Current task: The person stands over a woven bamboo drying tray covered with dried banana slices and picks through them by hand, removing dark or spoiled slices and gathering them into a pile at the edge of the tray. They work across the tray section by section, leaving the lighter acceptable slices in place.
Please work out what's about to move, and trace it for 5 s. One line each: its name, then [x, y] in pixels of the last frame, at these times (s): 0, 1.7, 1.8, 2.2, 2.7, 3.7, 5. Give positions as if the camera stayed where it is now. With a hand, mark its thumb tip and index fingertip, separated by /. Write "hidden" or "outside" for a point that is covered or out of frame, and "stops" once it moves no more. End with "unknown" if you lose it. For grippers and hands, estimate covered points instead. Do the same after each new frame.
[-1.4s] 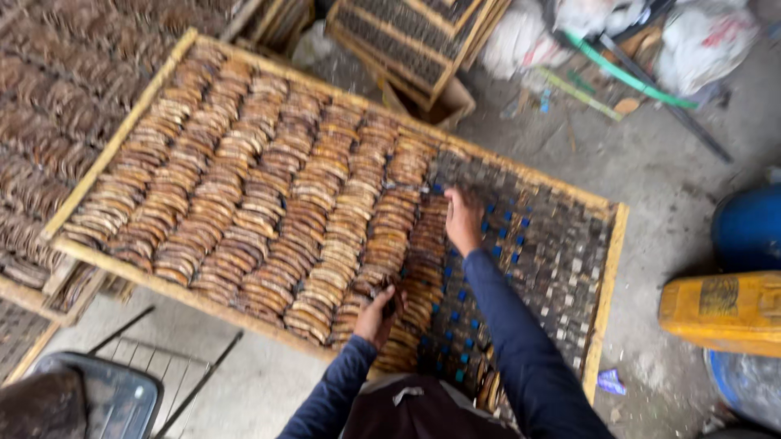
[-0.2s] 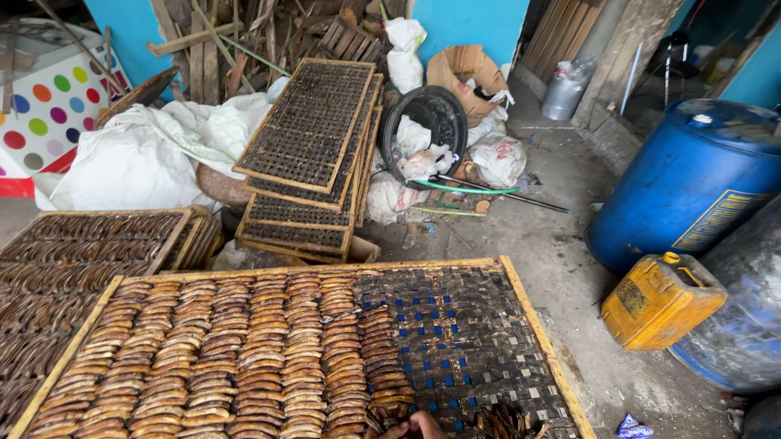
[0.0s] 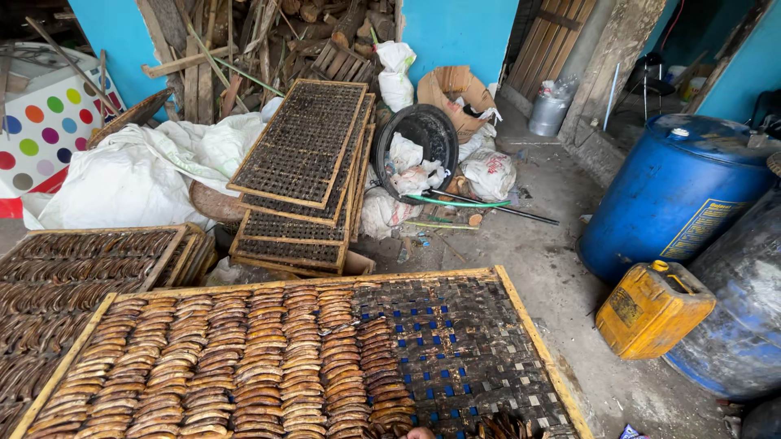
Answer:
bunch of dark banana slices: hidden outside [376, 424] [376, 383] [360, 417] [349, 368] [337, 402]
dark curved banana slice: hidden hidden hidden [384, 368] [369, 328] hidden hidden
dark curved banana slice: hidden hidden hidden hidden hidden [355, 361] [364, 317]
left hand: [401, 403]/[403, 397] [370, 418]/[374, 422] [372, 403]/[375, 407] [371, 364]/[380, 363] [356, 399]/[359, 399] [337, 359]/[348, 350] [346, 391]/[335, 406]

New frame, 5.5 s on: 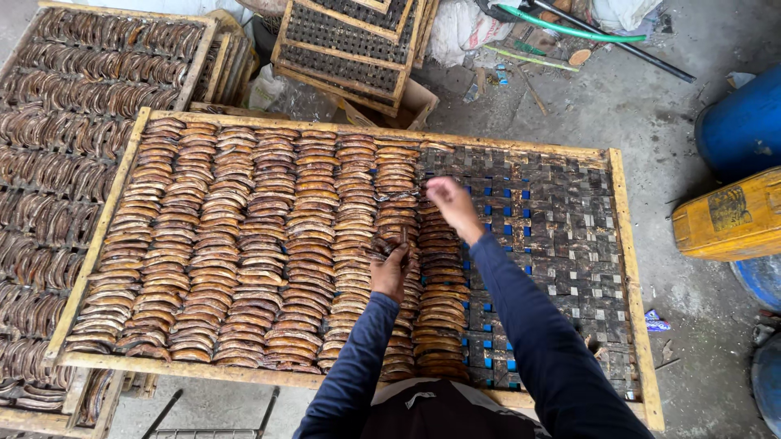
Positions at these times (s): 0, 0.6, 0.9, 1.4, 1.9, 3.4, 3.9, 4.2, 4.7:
bunch of dark banana slices: [387, 250] [386, 226] [379, 219] [383, 251] [401, 242] [392, 247] [394, 249] [393, 242] [386, 243]
reddish brown banana slice: hidden [418, 215] [430, 185] [428, 176] [426, 184] hidden hidden hidden hidden
left hand: [403, 247]/[398, 245] [403, 221]/[401, 214] [401, 217]/[391, 207] [395, 248]/[393, 246] [392, 233]/[404, 225] [390, 238]/[396, 231] [394, 242]/[397, 237] [395, 232]/[398, 227] [408, 236]/[404, 228]
right hand: [427, 192]/[424, 184] [435, 207]/[431, 203] [437, 180]/[437, 174] [439, 168]/[429, 168] [442, 185]/[418, 175] [422, 162]/[418, 157] [436, 160]/[424, 158] [424, 177]/[422, 165] [408, 223]/[407, 217]

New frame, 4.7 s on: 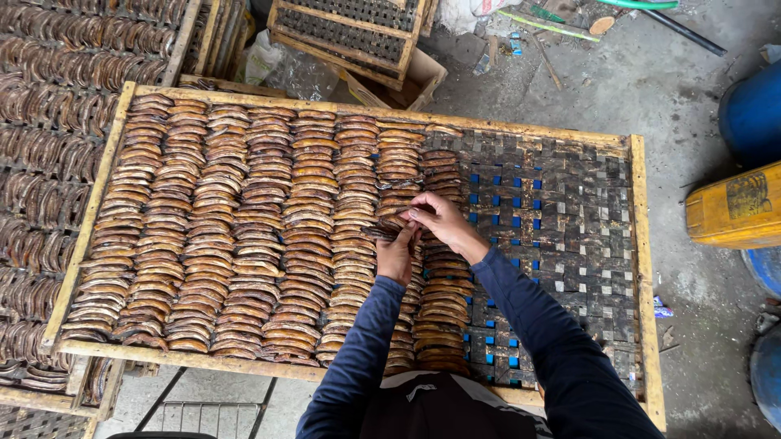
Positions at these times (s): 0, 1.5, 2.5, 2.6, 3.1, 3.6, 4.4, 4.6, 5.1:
bunch of dark banana slices: [388, 230] [400, 228] [388, 238] [386, 243] [384, 246] [379, 230] [381, 238] [373, 249] [383, 282]
dark brown banana slice: [400, 213] [439, 150] hidden hidden hidden hidden hidden hidden hidden
golden curved banana slice: hidden [401, 220] [432, 140] [432, 132] [444, 132] [442, 132] [442, 132] [442, 132] hidden
thin reddish banana slice: hidden hidden hidden hidden hidden [402, 215] [416, 217] [441, 182] [432, 137]
left hand: [411, 224]/[407, 215] [386, 217]/[401, 205] [403, 232]/[400, 220] [401, 235]/[399, 225] [394, 239]/[394, 232] [387, 221]/[391, 210] [394, 229]/[399, 219] [405, 240]/[400, 234] [407, 282]/[392, 263]
right hand: [412, 210]/[410, 203] [435, 157]/[431, 146] [444, 136]/[440, 131] [444, 124]/[442, 119] [450, 133]/[447, 132] [418, 224]/[413, 210] [420, 206]/[415, 198] [442, 170]/[434, 164] [432, 130]/[429, 126]

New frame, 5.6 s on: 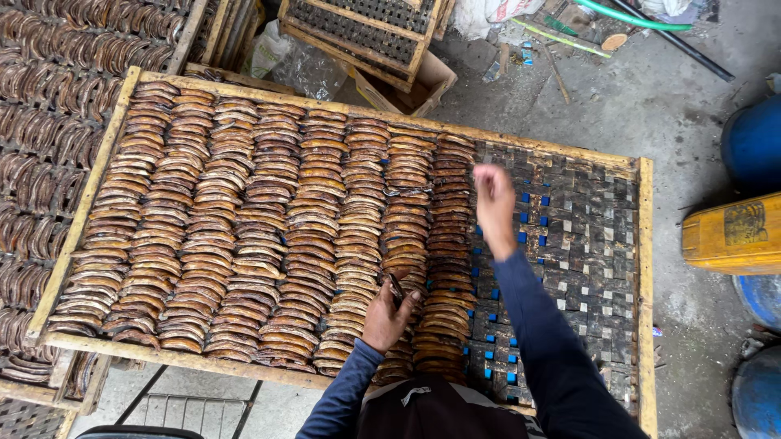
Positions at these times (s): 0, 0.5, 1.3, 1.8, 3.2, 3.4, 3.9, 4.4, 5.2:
thin dark banana slice: hidden [438, 302] [473, 351] [498, 355] [468, 379] [473, 379] [478, 375] stops
left hand: [414, 292]/[401, 271] [438, 304]/[448, 285] [466, 327]/[462, 299] [492, 353]/[484, 322] [436, 358]/[434, 355] [452, 357]/[448, 351] [456, 351]/[459, 341] [451, 358]/[454, 348] [450, 355]/[451, 345]
right hand: [473, 179]/[471, 174] [442, 315]/[446, 304] [478, 346]/[477, 336] [487, 354]/[493, 347] [479, 358]/[476, 353] [481, 358]/[479, 352] [482, 361]/[484, 357] [505, 361]/[496, 359] [534, 375]/[538, 370]

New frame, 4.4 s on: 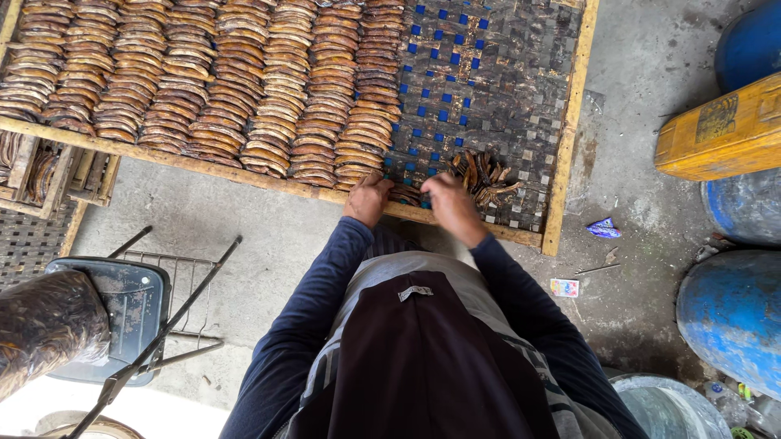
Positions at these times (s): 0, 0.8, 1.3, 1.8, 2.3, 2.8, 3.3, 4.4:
orange-brown banana slice: hidden [454, 198] [405, 176] [405, 184] [409, 186] [409, 186] hidden hidden
tan curved banana slice: hidden hidden hidden hidden hidden [419, 157] [405, 175] [416, 179]
left hand: [387, 193]/[391, 183] [382, 180]/[384, 171] [396, 177]/[395, 168] [389, 181]/[386, 174] [397, 171]/[395, 165] [411, 166]/[412, 153] [393, 166]/[393, 155] [400, 173]/[414, 165]
right hand: [436, 192]/[428, 189] [459, 198]/[462, 193] [414, 179]/[411, 170] [430, 179]/[428, 179] [446, 172]/[453, 164] [427, 156]/[430, 150] [422, 177]/[424, 175] [433, 149]/[433, 142]

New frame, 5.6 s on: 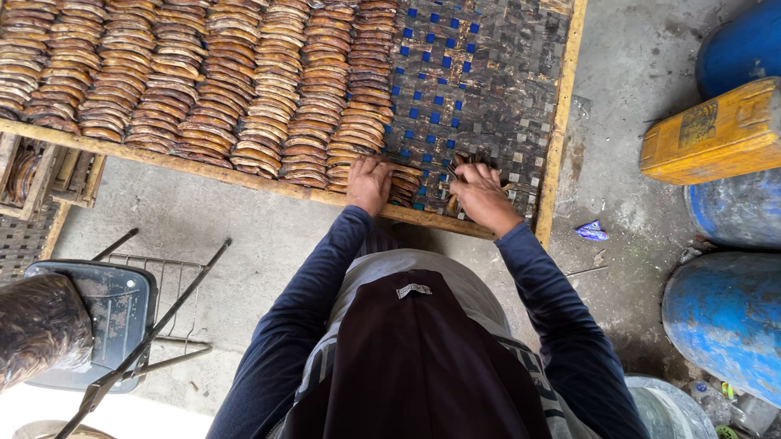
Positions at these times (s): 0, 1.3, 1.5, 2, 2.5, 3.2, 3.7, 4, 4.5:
slim dark banana slice: hidden hidden hidden [440, 160] [408, 152] stops
left hand: [389, 174]/[393, 165] [382, 160]/[382, 153] [397, 162]/[398, 156] [433, 174]/[432, 156] [398, 149]/[398, 139] [394, 156]/[396, 148] [361, 127]/[362, 117] [329, 125]/[326, 116] [373, 161]/[374, 154]
right hand: [461, 197]/[454, 194] [470, 155]/[471, 150] [446, 174]/[459, 155] [444, 153]/[440, 143] [419, 149]/[416, 142] [419, 158]/[420, 157] [452, 151]/[455, 147] [504, 146]/[508, 140] [455, 174]/[459, 169]

